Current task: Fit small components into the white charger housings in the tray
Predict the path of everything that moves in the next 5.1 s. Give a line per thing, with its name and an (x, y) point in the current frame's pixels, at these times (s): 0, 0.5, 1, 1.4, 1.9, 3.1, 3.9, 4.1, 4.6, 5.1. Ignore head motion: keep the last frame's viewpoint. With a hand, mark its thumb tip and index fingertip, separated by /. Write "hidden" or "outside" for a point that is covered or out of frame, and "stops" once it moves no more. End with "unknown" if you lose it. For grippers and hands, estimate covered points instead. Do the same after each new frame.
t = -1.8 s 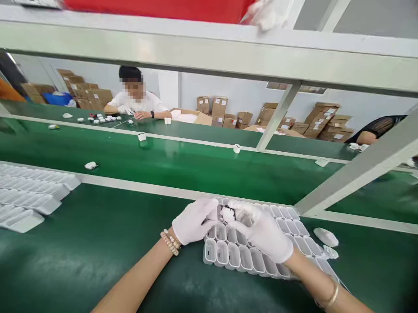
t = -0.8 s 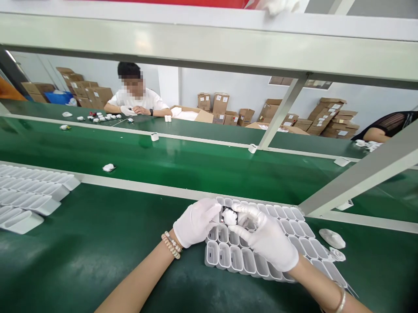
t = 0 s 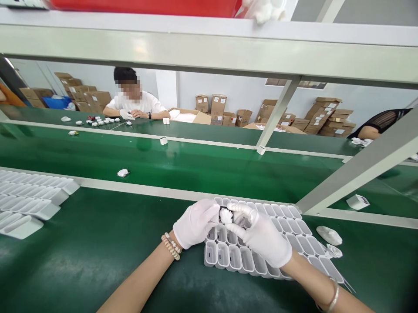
white charger housing: (216, 215) (215, 211) (220, 215) (247, 195) (234, 181) (267, 188) stops
white charger housing: hidden hidden hidden (213, 213) (215, 211) (208, 201) (220, 218) (220, 218) (222, 220) (222, 221)
small white and black component: (123, 173) (123, 173) (123, 173) (123, 173) (123, 173) (200, 226) (253, 228) stops
left hand: (216, 219)/(220, 214) (212, 220)/(217, 205) (227, 229)/(224, 207) (200, 199)/(201, 199) (214, 213)/(203, 220) (213, 215)/(212, 204) (218, 227)/(228, 208) (215, 223)/(225, 214) (216, 224)/(227, 215) (222, 230)/(230, 212)
right hand: (227, 222)/(222, 212) (224, 222)/(220, 207) (225, 220)/(220, 205) (247, 196)/(243, 190) (225, 180)/(227, 174) (235, 214)/(235, 196) (237, 232)/(231, 209) (235, 232)/(229, 208) (236, 235)/(227, 222) (236, 233)/(231, 222)

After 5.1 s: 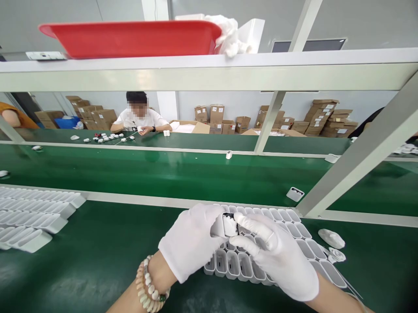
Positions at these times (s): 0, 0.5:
white charger housing: (219, 227) (229, 229)
left hand: (218, 235)/(226, 218) (241, 235)/(233, 222)

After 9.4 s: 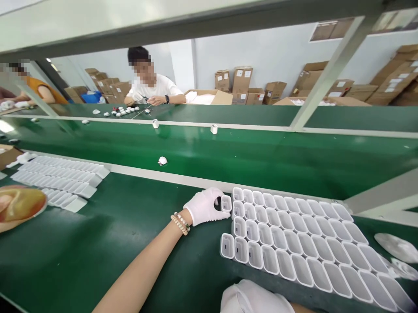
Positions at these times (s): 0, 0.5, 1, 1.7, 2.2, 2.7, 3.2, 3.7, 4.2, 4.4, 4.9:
white charger housing: (226, 203) (236, 201) (239, 199) (234, 188) (232, 205) (232, 208) (235, 215) (233, 207) (211, 173) (217, 170) (336, 201)
small white and black component: (163, 161) (163, 161) (177, 167) (264, 201) (274, 229) (263, 226) (261, 230) (253, 215) hidden hidden hidden
left hand: (229, 218)/(224, 207) (235, 217)/(225, 211) (237, 217)/(227, 209) (235, 209)/(235, 188) (225, 213)/(238, 200) (221, 214)/(232, 214) (233, 226)/(247, 212) (237, 221)/(246, 204) (214, 179)/(212, 169) (218, 175)/(216, 164) (210, 241)/(211, 209)

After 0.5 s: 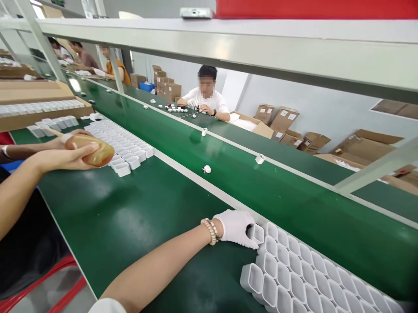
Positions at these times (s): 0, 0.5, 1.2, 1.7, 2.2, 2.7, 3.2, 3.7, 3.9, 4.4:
white charger housing: (257, 233) (259, 233) (269, 220) (274, 237) (275, 240) (274, 248) (275, 239) (247, 195) (250, 194) (399, 291)
small white and black component: (207, 169) (213, 174) (335, 251) (358, 283) (333, 274) (328, 277) (320, 258) hidden hidden hidden
left hand: (257, 250)/(247, 237) (258, 250)/(247, 236) (275, 243)/(279, 221) (268, 241)/(291, 236) (266, 241)/(279, 246) (278, 259)/(300, 252) (284, 255)/(304, 244) (244, 201)/(243, 191) (246, 199)/(247, 188) (228, 260)/(236, 229)

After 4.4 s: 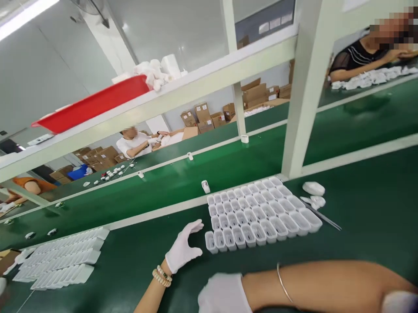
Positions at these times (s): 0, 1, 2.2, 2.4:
white charger housing: (210, 242) (210, 242) (199, 241) (197, 252)
left hand: (206, 249)/(201, 223) (215, 247)/(210, 236) (201, 249)/(198, 232) (199, 258)/(195, 241)
right hand: outside (192, 312)/(188, 312) outside/(192, 310) outside

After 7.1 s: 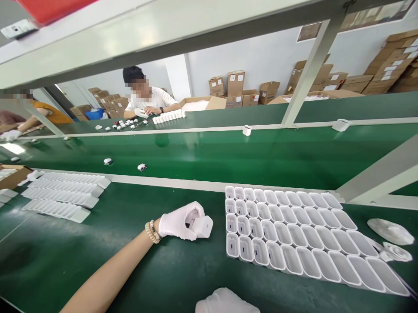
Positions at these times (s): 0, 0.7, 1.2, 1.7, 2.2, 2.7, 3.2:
white charger housing: (203, 227) (200, 229) (210, 226) (215, 227) (219, 225) (208, 205) (212, 219)
small white and black component: (142, 167) (142, 167) (142, 167) (142, 167) (175, 170) (183, 168) (197, 231)
left hand: (199, 245)/(200, 221) (197, 241)/(203, 222) (208, 247)/(211, 226) (216, 246)/(215, 233) (218, 251)/(218, 234) (212, 220)/(209, 202) (218, 231)/(218, 208)

